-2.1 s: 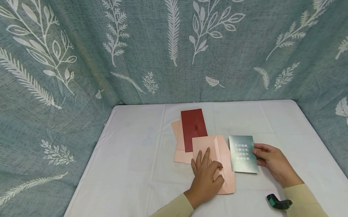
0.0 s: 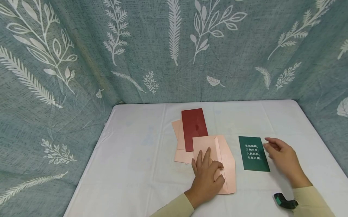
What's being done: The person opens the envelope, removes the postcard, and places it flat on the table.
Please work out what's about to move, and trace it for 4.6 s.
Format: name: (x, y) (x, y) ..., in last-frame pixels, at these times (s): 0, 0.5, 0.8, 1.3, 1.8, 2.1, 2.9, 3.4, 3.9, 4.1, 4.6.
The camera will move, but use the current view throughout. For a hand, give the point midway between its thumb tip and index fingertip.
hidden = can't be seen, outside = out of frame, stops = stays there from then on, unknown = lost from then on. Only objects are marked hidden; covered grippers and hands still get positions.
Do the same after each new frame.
left hand: (212, 171) (212, 171) (212, 171) (212, 171) (212, 170) (212, 168) (199, 151) (190, 142) (178, 131) (175, 130) (173, 127)
right hand: (255, 140) (235, 143) (223, 148) (216, 157) stops

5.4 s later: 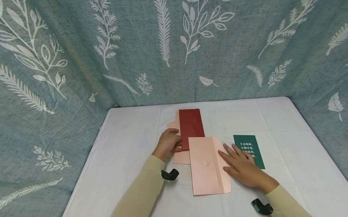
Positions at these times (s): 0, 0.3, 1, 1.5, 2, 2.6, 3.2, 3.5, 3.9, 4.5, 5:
red envelope: (191, 128) (191, 128) (186, 128) (178, 122) (172, 117) (186, 127) (199, 141) (202, 148) (207, 159) (208, 163) (208, 163)
left hand: (174, 133) (175, 135) (172, 134) (165, 130) (160, 127) (170, 135) (181, 148) (183, 155) (189, 165) (185, 161) (188, 153)

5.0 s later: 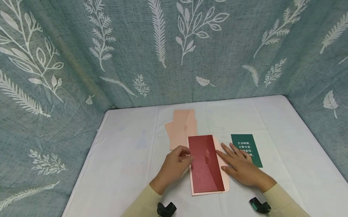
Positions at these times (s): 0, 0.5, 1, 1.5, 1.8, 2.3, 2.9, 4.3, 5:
left hand: (186, 154) (196, 165) (195, 167) unknown

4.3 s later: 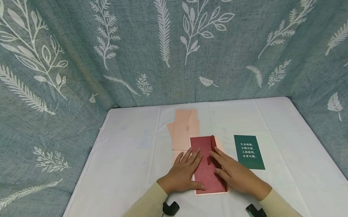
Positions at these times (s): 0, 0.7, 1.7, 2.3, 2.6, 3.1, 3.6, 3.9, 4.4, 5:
right hand: (204, 159) (215, 155) stops

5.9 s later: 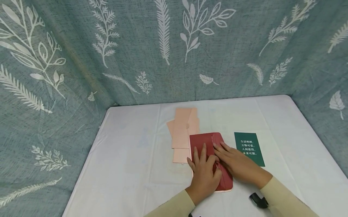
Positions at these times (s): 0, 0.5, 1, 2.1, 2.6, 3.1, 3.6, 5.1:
green postcard with sideways white text: hidden hidden hidden (215, 151) (216, 151) (218, 154) (219, 156) (221, 155)
left hand: (210, 163) (209, 164) (209, 164) (209, 163) (209, 163) (209, 163) (210, 163) (206, 157)
right hand: (209, 155) (209, 157) (209, 156) (209, 155) (210, 155) (212, 156) (214, 155) (220, 151)

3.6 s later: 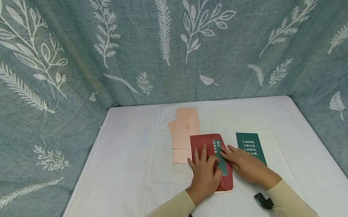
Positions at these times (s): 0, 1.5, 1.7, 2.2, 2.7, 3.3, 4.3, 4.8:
green postcard with sideways white text: (220, 157) (222, 156) (221, 156) (221, 156) (222, 155) (221, 156) (229, 153) (235, 153)
left hand: (210, 164) (206, 158) stops
right hand: (215, 156) (220, 151) (222, 145) (225, 138) (218, 143) (217, 145) (226, 143) (233, 142)

